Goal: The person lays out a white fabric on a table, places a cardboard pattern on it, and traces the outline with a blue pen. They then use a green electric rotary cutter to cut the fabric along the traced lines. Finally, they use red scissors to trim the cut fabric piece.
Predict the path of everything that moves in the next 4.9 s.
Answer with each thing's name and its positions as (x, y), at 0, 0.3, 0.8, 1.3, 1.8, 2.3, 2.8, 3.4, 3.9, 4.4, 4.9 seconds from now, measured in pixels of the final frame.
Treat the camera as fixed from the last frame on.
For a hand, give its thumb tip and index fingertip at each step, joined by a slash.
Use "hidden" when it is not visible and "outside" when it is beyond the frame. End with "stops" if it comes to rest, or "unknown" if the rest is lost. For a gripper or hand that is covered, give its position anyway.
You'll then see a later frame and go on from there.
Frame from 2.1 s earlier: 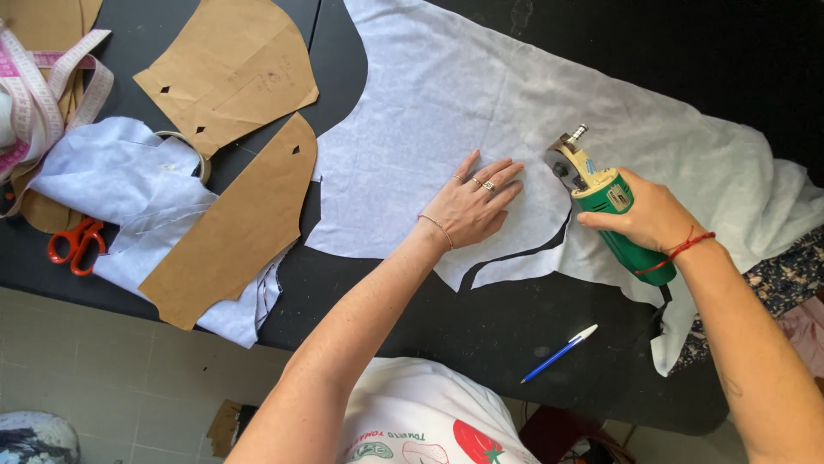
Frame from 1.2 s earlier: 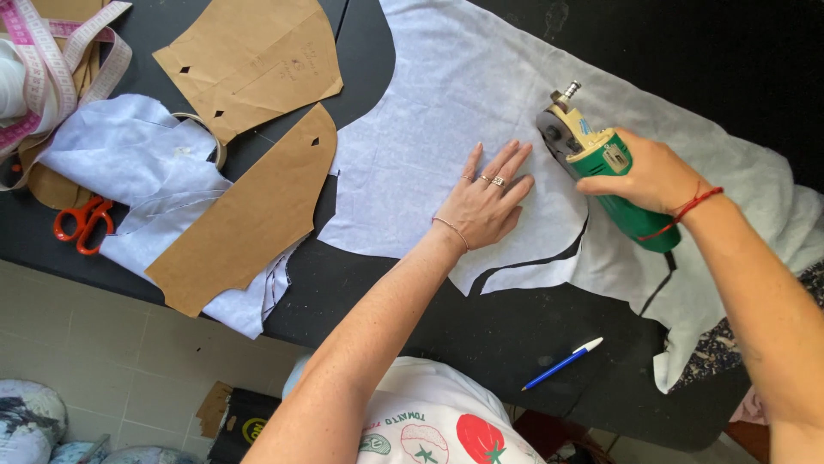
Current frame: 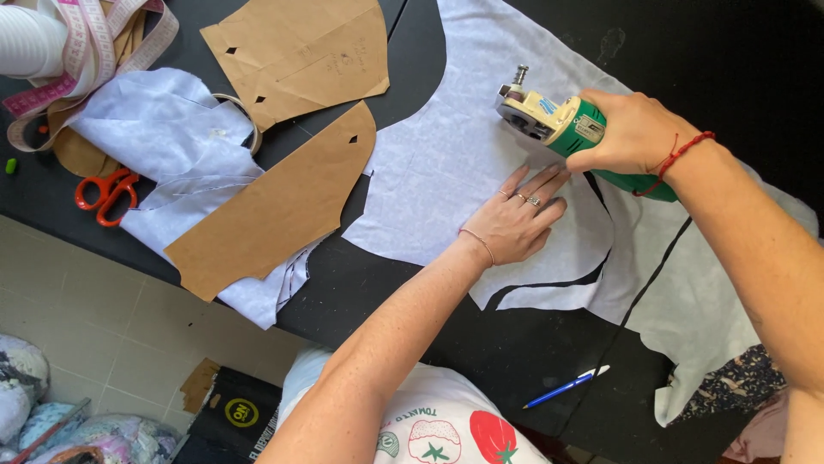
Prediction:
green electric rotary cutter: (579, 131) (581, 126) (561, 105) (542, 115) (504, 104) (551, 246) (551, 346) (535, 322) (504, 302) (472, 291) (447, 333)
left hand: (550, 223)/(556, 207) (529, 216)/(537, 202) (460, 166)/(477, 161) (462, 165)/(478, 162) (471, 169)/(479, 163) (457, 211)/(471, 207) (454, 334)/(474, 327) (454, 334)/(472, 324) (449, 337)/(467, 328) (415, 329)/(418, 325) (378, 292)/(385, 280)
right hand: (572, 166)/(583, 136) (584, 164)/(575, 119) (579, 138)/(567, 103) (547, 155)/(543, 109) (491, 145)/(513, 99) (526, 272)/(555, 225) (532, 374)/(555, 337) (516, 351)/(537, 309) (490, 340)/(510, 296) (459, 328)/(478, 279) (411, 345)/(452, 308)

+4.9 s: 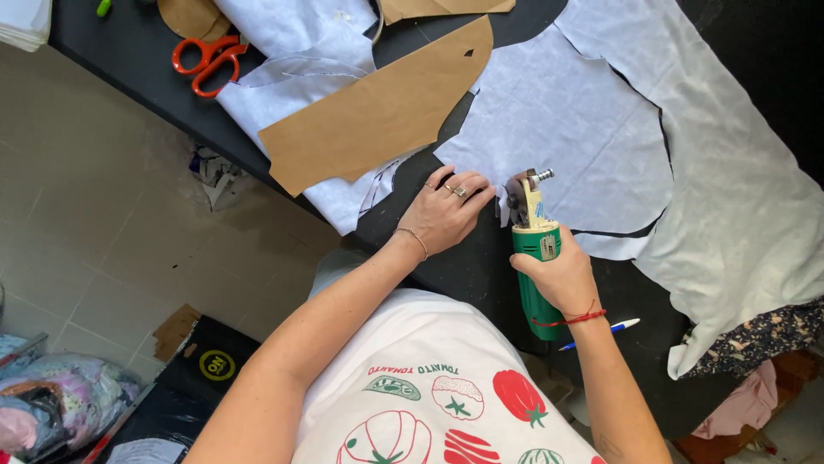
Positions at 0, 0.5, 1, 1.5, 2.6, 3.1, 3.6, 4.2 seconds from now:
green electric rotary cutter: (536, 251) (545, 228) (545, 191) (524, 198) (456, 188) (463, 161) (501, 144) (538, 119)
white fabric scrap strip: (500, 209) (496, 198) (485, 179) (462, 138) (456, 106) (460, 92) (473, 82) (484, 75)
left hand: (478, 203)/(492, 189) (475, 204)/(488, 189) (477, 203)/(488, 196) (450, 145)/(445, 151) (456, 75)/(457, 76) (448, 76)/(451, 75) stops
right hand: (505, 256)/(535, 233) (513, 240)/(545, 222) (521, 217)/(548, 181) (498, 221)/(529, 190) (437, 133)/(464, 175) (470, 95)/(471, 151) (494, 76)/(513, 127) (518, 57)/(545, 96)

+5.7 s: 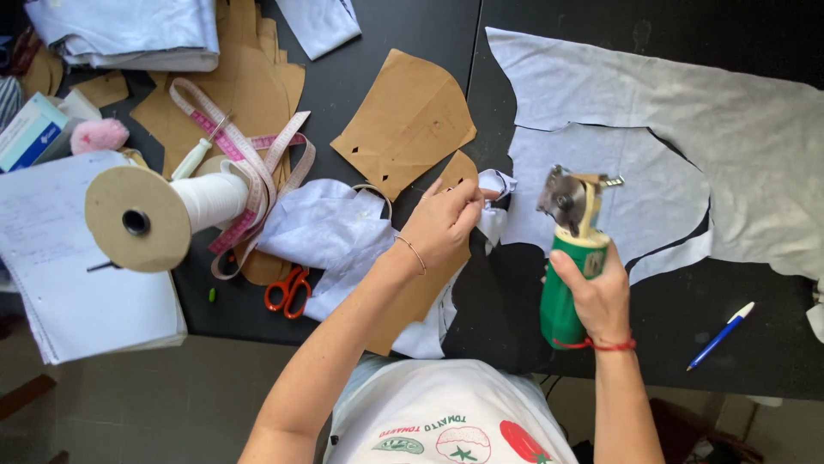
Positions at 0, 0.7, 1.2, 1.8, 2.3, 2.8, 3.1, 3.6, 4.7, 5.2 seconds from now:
green electric rotary cutter: (574, 255) (790, 311) (796, 331) (801, 346) stops
large white fabric: (734, 142) (734, 142) (734, 142) (734, 142) (734, 142) (734, 142) (734, 142) (734, 142) (773, 156) (784, 150)
white cut fabric panel: (624, 187) (624, 187) (624, 187) (624, 187) (607, 188) (624, 202) (647, 203) (628, 194) (302, 227) (302, 227)
folded white fabric piece: (322, 226) (322, 226) (331, 222) (585, 246) (618, 194) (656, 205) hidden hidden hidden hidden
white fabric scrap strip: (494, 196) (314, 394) hidden hidden hidden hidden hidden hidden hidden hidden
left hand: (483, 208)/(482, 213) (305, 413)/(278, 423) (322, 252)/(324, 275) (589, 244)/(579, 208) (551, 209)/(522, 185) (629, 201)/(619, 179) (651, 203)/(628, 172) (665, 205)/(633, 167) (559, 92)/(517, 82) (602, 39)/(577, 45)
right hand: (546, 254)/(577, 241) (764, 337)/outside (786, 346)/outside (707, 311)/(655, 239) (654, 215)/(676, 182) (693, 222)/(727, 188) (725, 243)/(734, 219) (691, 251)/(700, 236) (720, 259)/(728, 233) (786, 224)/(773, 214)

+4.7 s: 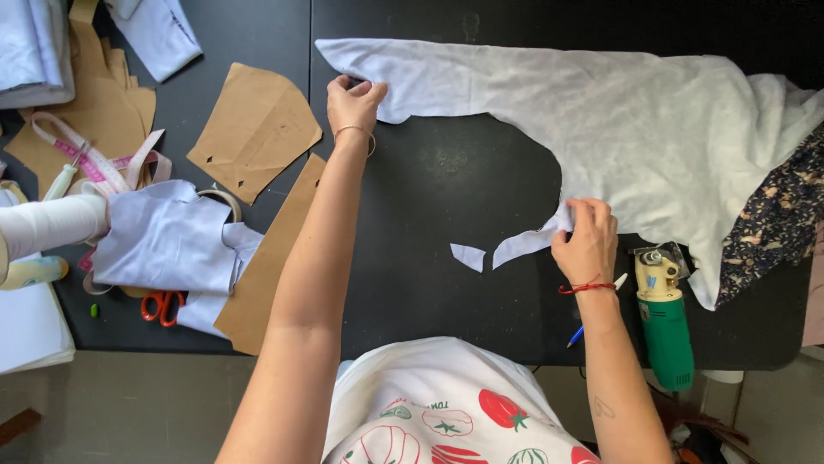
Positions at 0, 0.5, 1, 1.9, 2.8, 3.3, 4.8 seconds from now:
large white fabric: (631, 129) (636, 115) (579, 180) (603, 175) (605, 176) (600, 177) (614, 178)
left hand: (383, 86)/(355, 81) (369, 33)/(364, 41) (303, 240)/(297, 261) (428, 179)/(434, 171) (425, 187)/(409, 174) (422, 184)/(412, 157) (486, 197)/(506, 172)
right hand: (566, 233)/(568, 206) (612, 193)/(597, 183) (566, 254)/(543, 252) (477, 210)/(481, 191) (500, 164)/(508, 165) (510, 157)/(523, 173) (497, 216)/(506, 220)

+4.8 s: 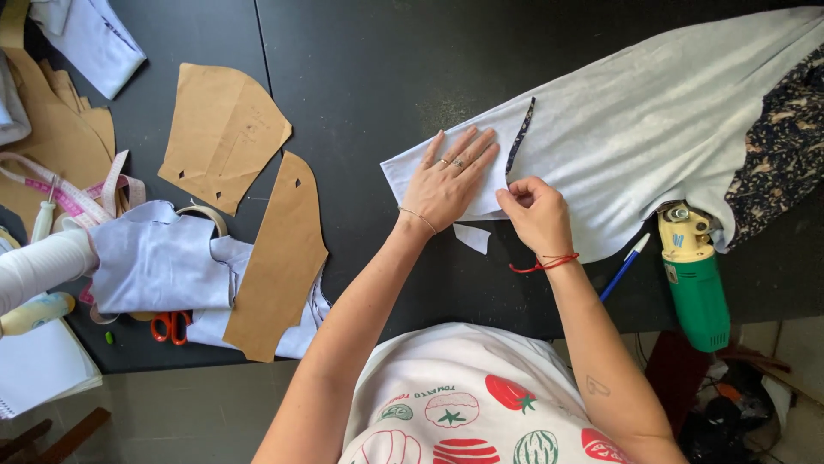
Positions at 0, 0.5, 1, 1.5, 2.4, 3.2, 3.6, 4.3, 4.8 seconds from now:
large white fabric: (624, 135) (633, 144) (638, 141) (610, 152) stops
wide cardboard sleeve pattern: (223, 134) (223, 134) (223, 134) (223, 134) (239, 125) (436, 224) (454, 166) (451, 158) (445, 160)
blue pen with white cap: (624, 268) (624, 268) (624, 268) (624, 268) (622, 306) (523, 193) (541, 144) (534, 132) (533, 131)
left hand: (480, 175)/(498, 145) (498, 182)/(508, 139) (501, 178)/(509, 134) (422, 185)/(404, 143) (248, 150)/(203, 134) (425, 225)/(425, 192) (393, 180)/(385, 175) (394, 178)/(366, 173) (392, 181)/(368, 175)
right hand: (495, 193)/(506, 195) (572, 220)/(571, 212) (569, 219)/(565, 213) (478, 156)/(509, 109) (617, 309)/(618, 325) (482, 185)/(493, 174) (505, 145)/(518, 141) (505, 133)/(515, 129) (509, 135)/(514, 132)

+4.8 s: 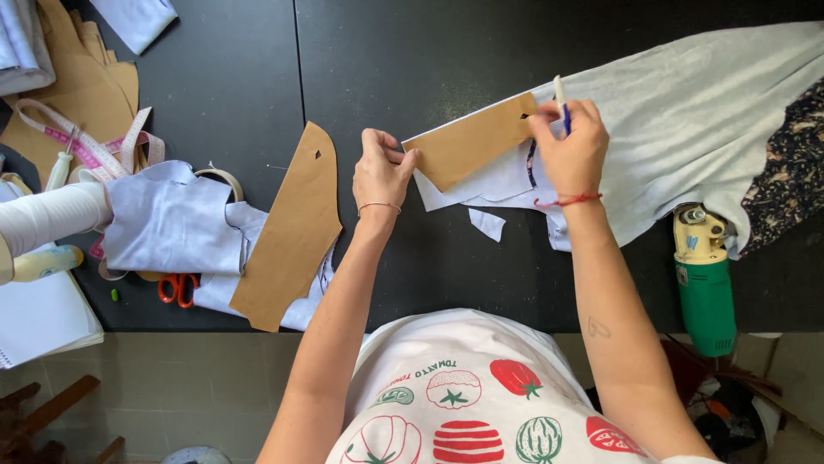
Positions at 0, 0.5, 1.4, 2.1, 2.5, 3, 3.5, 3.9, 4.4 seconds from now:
wide cardboard sleeve pattern: (470, 140) (501, 71) (475, 140) (484, 138) stops
blue pen with white cap: (564, 113) (581, 157) (560, 144) (585, 136) (600, 159) (559, 153) (600, 77) (569, 113) (559, 136)
left hand: (416, 156)/(393, 147) (407, 125)/(387, 93) (413, 149)/(394, 144) (474, 159)/(488, 140) (473, 158)/(490, 139) (471, 162)/(493, 142) (454, 164)/(487, 144) (467, 161)/(488, 144) (494, 153)/(508, 147)
right hand: (538, 118)/(543, 115) (537, 137)/(537, 141) (527, 158)/(534, 147) (550, 134)/(556, 140) (589, 138)/(578, 124) (537, 146)/(544, 121) (570, 82)/(578, 68) (541, 105)/(546, 99) (524, 143)/(534, 117)

